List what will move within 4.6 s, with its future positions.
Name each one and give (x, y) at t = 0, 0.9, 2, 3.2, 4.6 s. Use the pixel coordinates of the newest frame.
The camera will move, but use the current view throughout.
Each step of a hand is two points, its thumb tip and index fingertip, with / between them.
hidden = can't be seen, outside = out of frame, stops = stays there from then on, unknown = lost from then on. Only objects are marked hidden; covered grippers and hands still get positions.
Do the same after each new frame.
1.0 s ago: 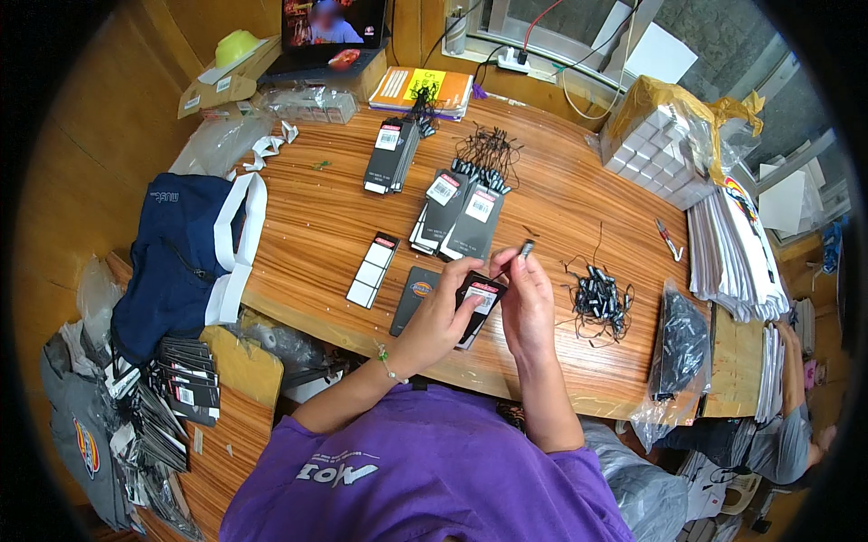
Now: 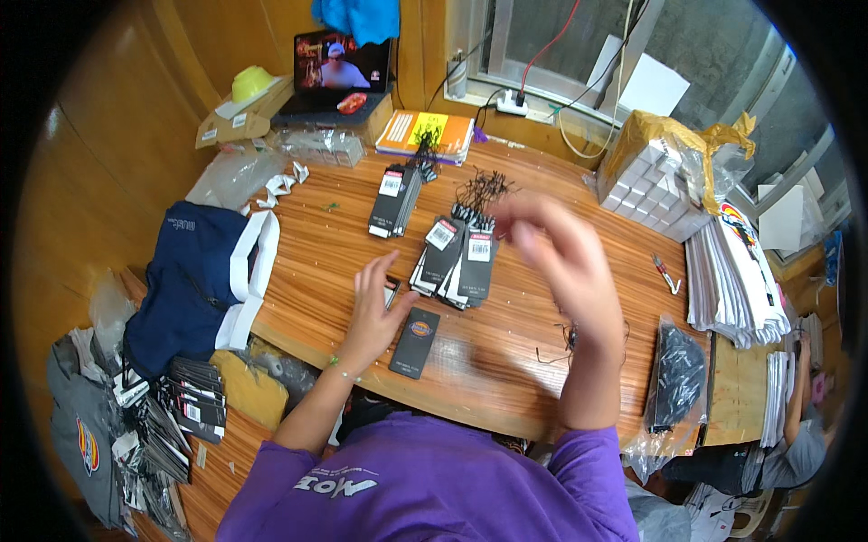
black hang tag with barcode label: (476, 264) (476, 264) (481, 270) (512, 264) hidden
thick stack of black hang tags with strings: (454, 257) (454, 257) (465, 262) (485, 261) (510, 264)
left hand: (421, 291)/(401, 249) (451, 241)/(427, 210) (477, 243)/(465, 231) (476, 228)/(483, 229) (527, 246)/(515, 235)
right hand: (521, 243)/(507, 224) (514, 252)/(523, 241) (497, 232)/(487, 236) (537, 230)/(546, 221) (547, 210)/(542, 218)

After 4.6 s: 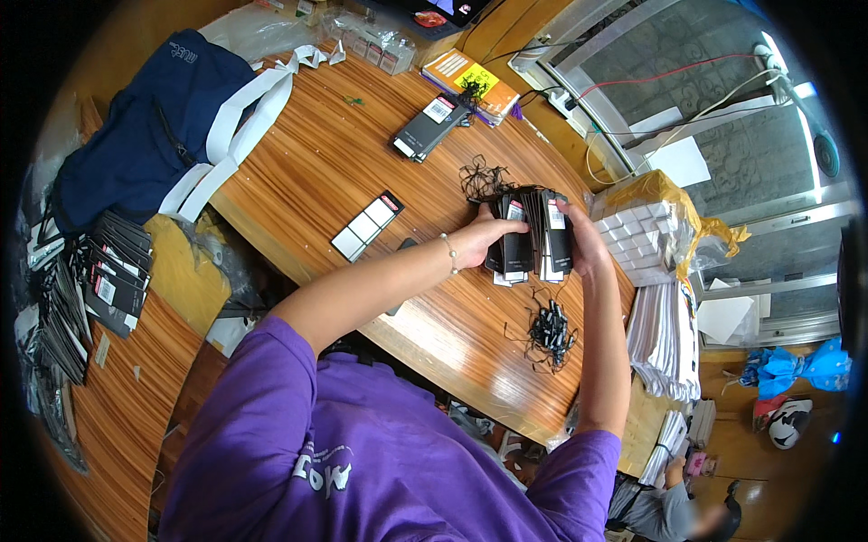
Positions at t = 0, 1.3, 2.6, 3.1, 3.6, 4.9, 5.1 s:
thick stack of black hang tags with strings: (529, 234) (510, 231) (499, 228) (506, 232) (505, 234) (508, 232) (517, 238)
left hand: (528, 224)/(512, 209) (499, 179)/(500, 201) (498, 185)/(482, 161) (519, 217)/(522, 200) (519, 224)/(519, 207) (494, 260)/(527, 209) (500, 262)/(531, 208)
right hand: (559, 201)/(547, 206) (528, 202)/(510, 206) (490, 254)/(536, 199) (486, 259)/(533, 210) (488, 257)/(531, 217) (502, 269)/(535, 218) (509, 272)/(550, 234)

